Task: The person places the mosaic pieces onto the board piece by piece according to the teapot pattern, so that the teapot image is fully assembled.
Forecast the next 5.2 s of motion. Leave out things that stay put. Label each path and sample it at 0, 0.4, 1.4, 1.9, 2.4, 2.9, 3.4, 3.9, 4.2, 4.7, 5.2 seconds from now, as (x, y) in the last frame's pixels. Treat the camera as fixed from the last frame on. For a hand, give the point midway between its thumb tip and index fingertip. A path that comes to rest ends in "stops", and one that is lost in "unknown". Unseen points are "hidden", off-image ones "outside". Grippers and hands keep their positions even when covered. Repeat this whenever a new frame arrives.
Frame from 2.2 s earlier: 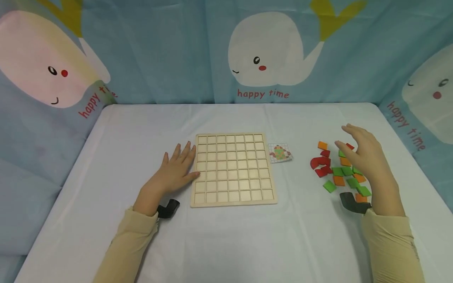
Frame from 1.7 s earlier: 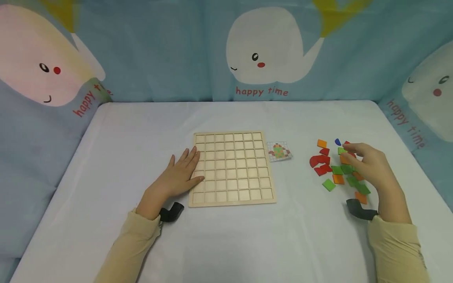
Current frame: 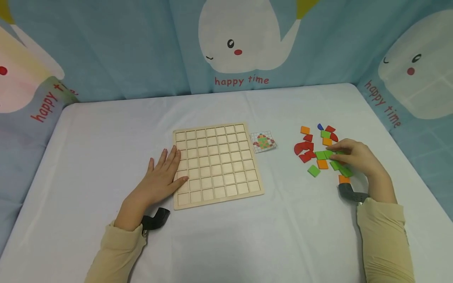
green square tile: (330, 154) (330, 155) (314, 138) (287, 133) (257, 133) (240, 136) (221, 140) (206, 144) (205, 146) stops
right hand: (327, 153) (327, 154) (314, 135) (285, 129) (255, 130) (238, 133) (217, 137) (203, 141) (200, 143) stops

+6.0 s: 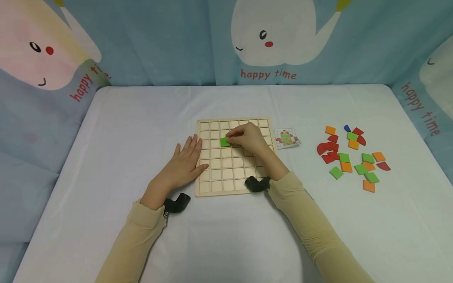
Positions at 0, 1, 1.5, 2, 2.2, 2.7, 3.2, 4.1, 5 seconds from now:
right hand: (221, 139) (230, 136) (263, 139) (307, 146) (318, 146) (336, 147) (344, 149) (343, 157) (343, 155)

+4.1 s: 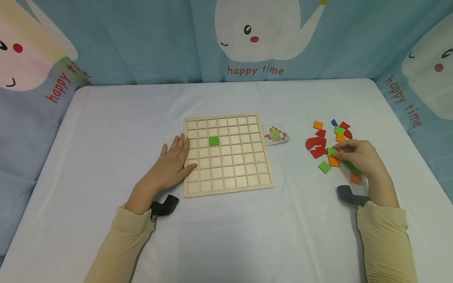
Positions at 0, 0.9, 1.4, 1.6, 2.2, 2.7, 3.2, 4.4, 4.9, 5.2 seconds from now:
green square tile: (332, 152) (332, 150) (326, 143) (315, 141) (282, 134) (255, 133) (233, 138) (227, 141) stops
right hand: (332, 152) (331, 150) (326, 141) (315, 139) (280, 131) (252, 131) (229, 136) (222, 138) stops

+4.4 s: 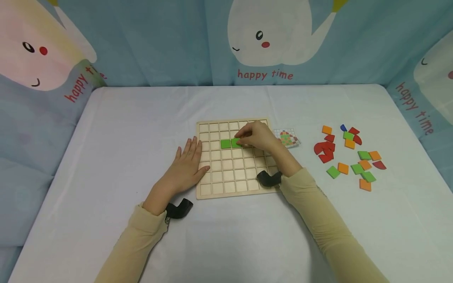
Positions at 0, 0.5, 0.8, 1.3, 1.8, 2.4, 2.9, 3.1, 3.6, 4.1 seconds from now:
green square tile: (357, 169) (357, 169) (357, 169) (357, 169) (357, 168) (356, 168) (358, 168) (357, 168) (323, 145) (253, 140)
right hand: (232, 140) (233, 140) (234, 140) (257, 149) (333, 162) (354, 168) (356, 170) (356, 169) (322, 142) (252, 136)

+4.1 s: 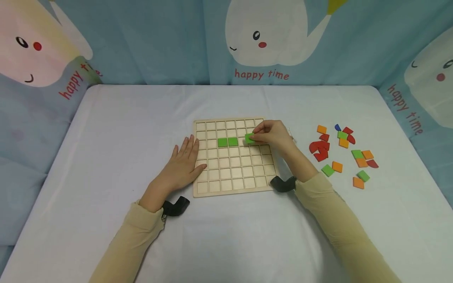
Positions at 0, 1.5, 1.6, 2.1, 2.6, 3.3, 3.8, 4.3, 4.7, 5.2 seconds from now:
orange square tile: (343, 143) (343, 143) (343, 143) (343, 143) (343, 143) (343, 142) (343, 143) (330, 131) (289, 135) (244, 145)
right hand: (249, 135) (283, 136) (292, 133) (320, 127) (343, 132) (343, 142) (342, 143) (331, 130) (289, 132) (242, 143)

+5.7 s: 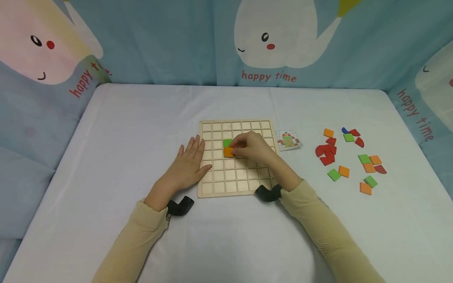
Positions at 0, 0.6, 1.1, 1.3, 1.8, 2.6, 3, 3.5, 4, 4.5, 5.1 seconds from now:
green square tile: (349, 138) (349, 138) (349, 138) (349, 138) (348, 137) (348, 136) (349, 136) (348, 136) (345, 132) (309, 129) (266, 141)
right hand: (226, 150) (228, 150) (260, 144) (272, 141) (323, 126) (349, 134) (349, 134) (348, 134) (345, 128) (310, 126) (264, 138)

